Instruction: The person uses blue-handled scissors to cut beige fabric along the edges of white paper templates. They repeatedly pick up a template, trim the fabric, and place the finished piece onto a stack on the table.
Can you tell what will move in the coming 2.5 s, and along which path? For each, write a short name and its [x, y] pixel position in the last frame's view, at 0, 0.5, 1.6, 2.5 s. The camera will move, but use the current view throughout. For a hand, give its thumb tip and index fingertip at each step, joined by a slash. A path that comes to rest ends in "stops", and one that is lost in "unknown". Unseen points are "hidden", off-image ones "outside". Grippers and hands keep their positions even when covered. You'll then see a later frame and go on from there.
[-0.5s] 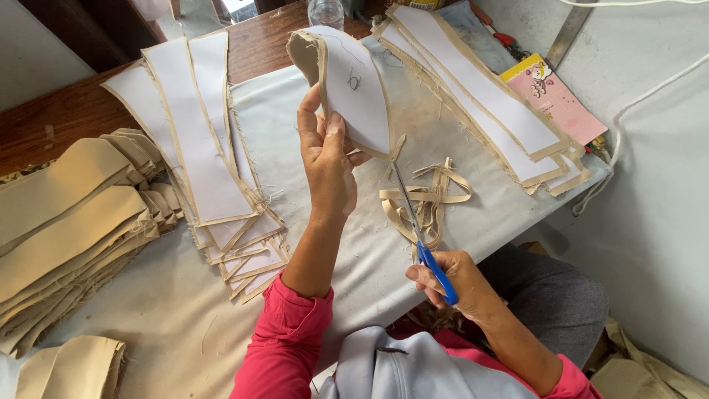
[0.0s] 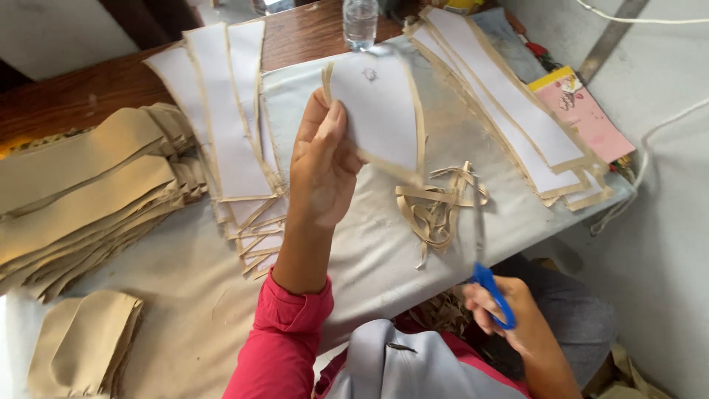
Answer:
blue-handled scissors: [481, 266] [529, 295] [581, 331] [621, 372]
white template on beige fabric with pen mark: [379, 113] [291, 25] [261, 97] [261, 97]
bunch of beige fabric scraps: [439, 208] [439, 208] [512, 295] hidden
white template on untrimmed beige fabric: [507, 93] [507, 93] [507, 93] [492, 76]
left hand: [336, 107]/[342, 111] [228, 7]/outside [533, 347]/[529, 333] [575, 125]/[567, 132]
right hand: [467, 288]/[469, 308] [510, 312]/[511, 336] [557, 345]/[552, 367] [594, 373]/[584, 396]

